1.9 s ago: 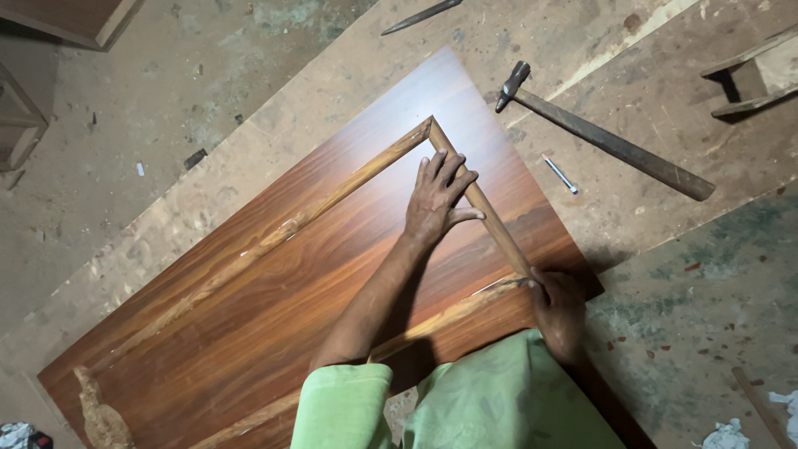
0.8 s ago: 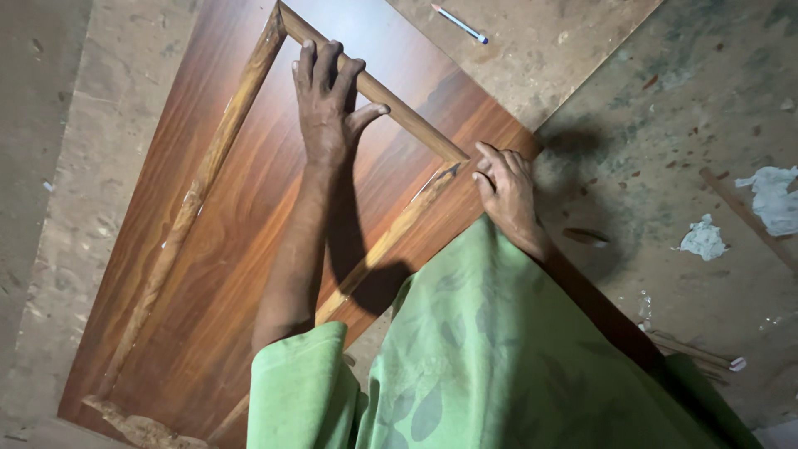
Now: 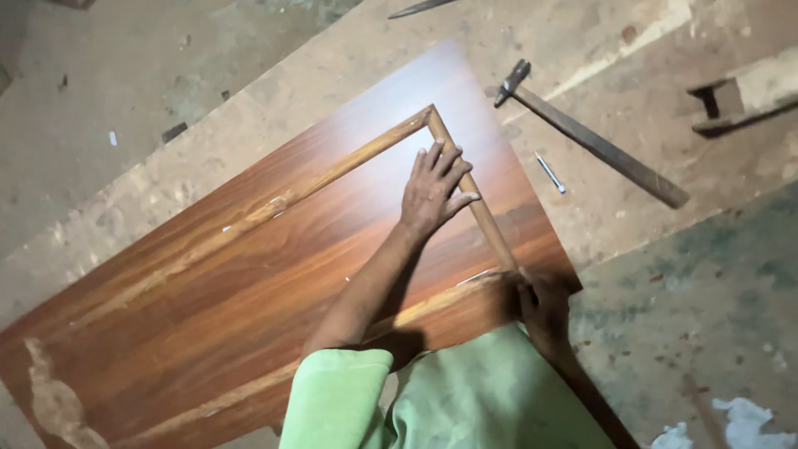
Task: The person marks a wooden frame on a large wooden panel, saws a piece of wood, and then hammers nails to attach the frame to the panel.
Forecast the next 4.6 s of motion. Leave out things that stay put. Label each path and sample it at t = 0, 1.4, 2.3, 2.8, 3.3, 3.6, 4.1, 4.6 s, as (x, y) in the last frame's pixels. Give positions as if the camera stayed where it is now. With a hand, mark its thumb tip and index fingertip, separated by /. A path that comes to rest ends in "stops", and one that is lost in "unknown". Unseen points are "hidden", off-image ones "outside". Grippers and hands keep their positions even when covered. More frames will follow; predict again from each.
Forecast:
hammer with wooden handle: (586, 137) (556, 129) (498, 136) (497, 127) (482, 131) (486, 143) (485, 142) (501, 138)
short mitered wooden strip: (474, 196) (466, 174) (460, 181) (463, 184) (467, 191) (469, 196) (477, 206) (470, 196)
right hand: (521, 286)/(523, 270) (557, 141)/(564, 117) (494, 138)/(491, 115) (499, 130)/(495, 97) (484, 135)/(479, 105) (487, 141)/(483, 115) (485, 132)/(479, 109) (504, 127)/(492, 103)

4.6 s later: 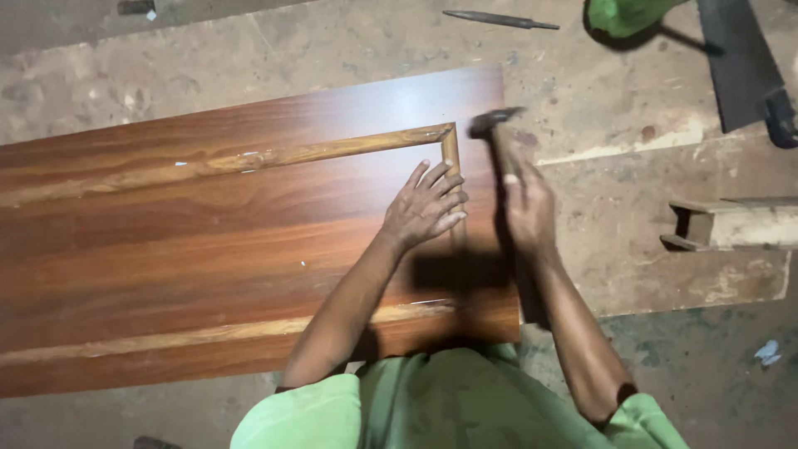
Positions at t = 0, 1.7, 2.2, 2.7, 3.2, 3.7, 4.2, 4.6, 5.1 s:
hammer with wooden handle: (514, 187) hidden hidden hidden hidden hidden hidden hidden (641, 182)
short mitered wooden strip: (456, 217) hidden hidden (506, 167) stops
small open box of nails: hidden hidden hidden hidden (199, 256) (332, 117) (358, 125) (358, 153) (358, 153)
left hand: (462, 218)/(462, 200) (34, 323)/(13, 325) outside outside (215, 258)/(201, 240) (367, 136)/(335, 94) (353, 111)/(352, 95) (334, 199)/(280, 168) (339, 162)/(334, 144)
right hand: (519, 176)/(516, 146) (186, 287)/(176, 268) (200, 296)/(209, 274) (158, 301)/(162, 276) (267, 341)/(262, 314) (429, 297)/(439, 276) (420, 266)/(423, 245) (441, 256)/(444, 235) (611, 239)/(638, 222)

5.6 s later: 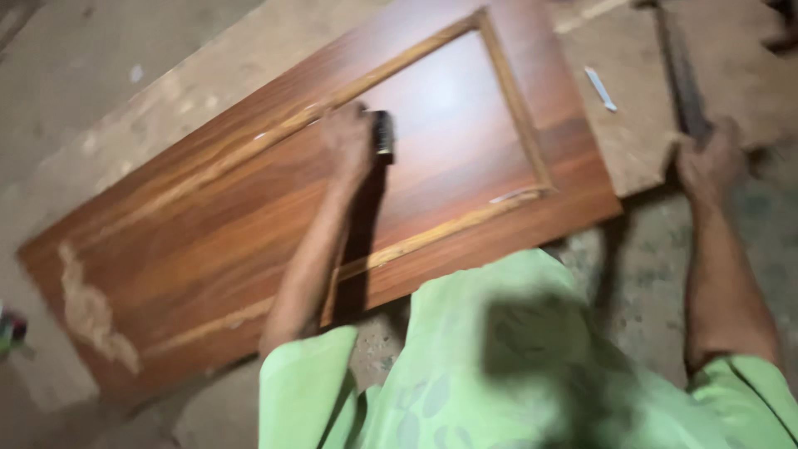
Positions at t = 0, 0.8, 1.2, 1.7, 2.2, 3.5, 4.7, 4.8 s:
hammer with wooden handle: (683, 87) (641, 199) (641, 212) (623, 218) (645, 245) (586, 242) (654, 219) (663, 206)
small metal nail: hidden hidden hidden (526, 173) (538, 174) hidden (572, 171) (572, 171)
left hand: (366, 124)/(368, 119) (424, 155)/(421, 150) (478, 167)/(477, 166) (511, 167)/(516, 164) (532, 172)/(532, 171) (528, 165)/(536, 152) (374, 136)/(371, 123) (380, 139)/(377, 122)
right hand: (685, 138)/(715, 124) (608, 244)/(619, 245) (599, 262)/(610, 261) (580, 274)/(595, 268) (592, 291)/(600, 281) (580, 271)/(594, 251) (643, 241)/(668, 216) (653, 224)/(675, 200)

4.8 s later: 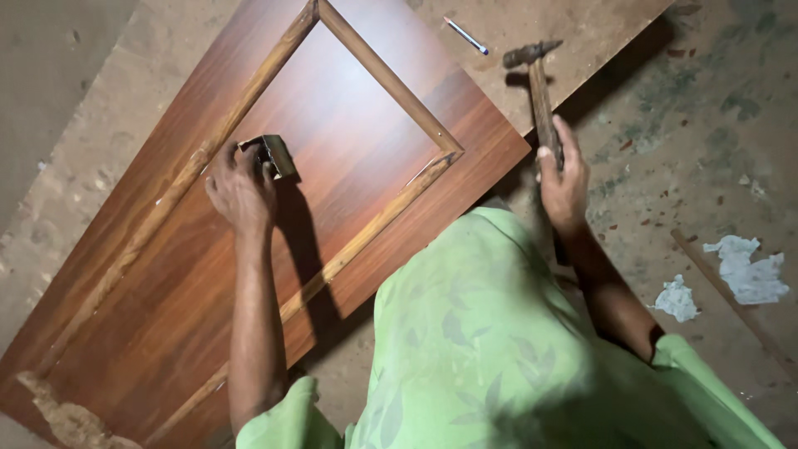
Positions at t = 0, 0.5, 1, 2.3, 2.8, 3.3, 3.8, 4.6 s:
hammer with wooden handle: (546, 131) (562, 79) (570, 70) outside (436, 37) (423, 23) (422, 36) (426, 52)
left hand: (266, 168)/(255, 152) (269, 168)/(259, 164) (325, 84)/(328, 76) (352, 25)/(352, 27) (352, 31)/(346, 24) (376, 40)/(323, 7) (377, 40)/(321, 4) (373, 42)/(318, 10)
right hand: (545, 151)/(556, 121) (560, 95)/(572, 62) (561, 85)/(575, 51) (530, 34)/outside (447, 48)/(421, 18) (446, 43)/(421, 8) (444, 54)/(420, 22) (439, 63)/(418, 29)

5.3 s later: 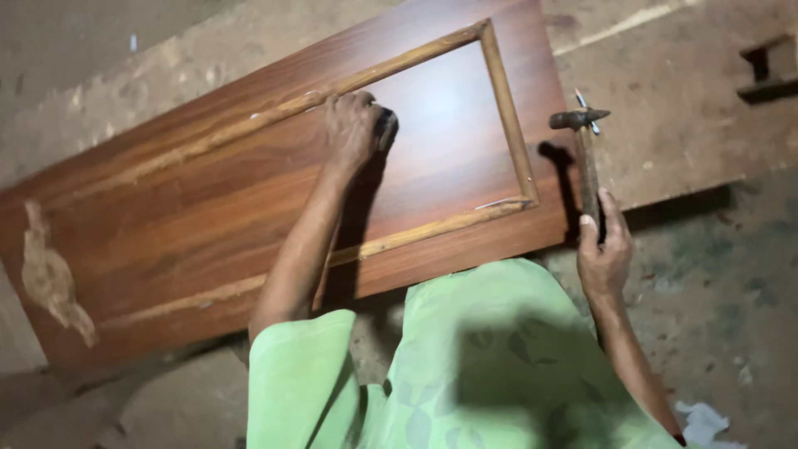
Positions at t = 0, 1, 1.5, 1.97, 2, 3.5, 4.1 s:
hammer with wooden handle: (590, 193) (610, 203) (607, 200) (606, 198) (607, 196) (557, 175) (555, 172)
left hand: (379, 124)/(378, 113) (365, 116)/(361, 112) (414, 127)/(425, 101) (474, 111)/(479, 108) (478, 109)/(483, 106) (509, 113)/(508, 108) (491, 114)/(507, 82)
right hand: (588, 216)/(603, 189) (599, 235)/(618, 213) (598, 230)/(616, 207) (599, 229)/(618, 205) (599, 229)/(618, 204) (561, 189)/(566, 159) (560, 191)/(566, 162)

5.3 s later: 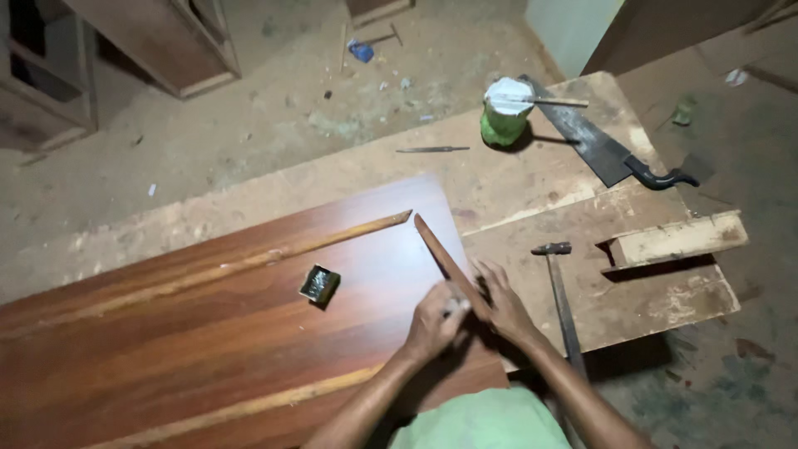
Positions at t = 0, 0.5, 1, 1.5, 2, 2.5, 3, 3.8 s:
short mitered wooden strip: (454, 271) (420, 269) (423, 269) (425, 272) (435, 255) (439, 247) (439, 255) (445, 258)
glue applicator stick: (549, 101) (549, 101) (547, 52) (553, 59) (539, 100) (450, 279) (459, 247) (469, 204)
left hand: (464, 302)/(457, 299) (415, 315)/(415, 303) (421, 321)/(420, 313) (425, 320)/(422, 313) (434, 307)/(431, 305) (443, 298)/(437, 294) (440, 306)/(436, 300) (440, 315)/(438, 310)
right hand: (476, 289)/(476, 256) (527, 144)/(515, 121) (582, 59)/(557, 57) (581, 61)/(561, 56) (586, 111)/(577, 100) (504, 282)/(486, 271) (504, 253)/(488, 242) (503, 217)/(490, 207)

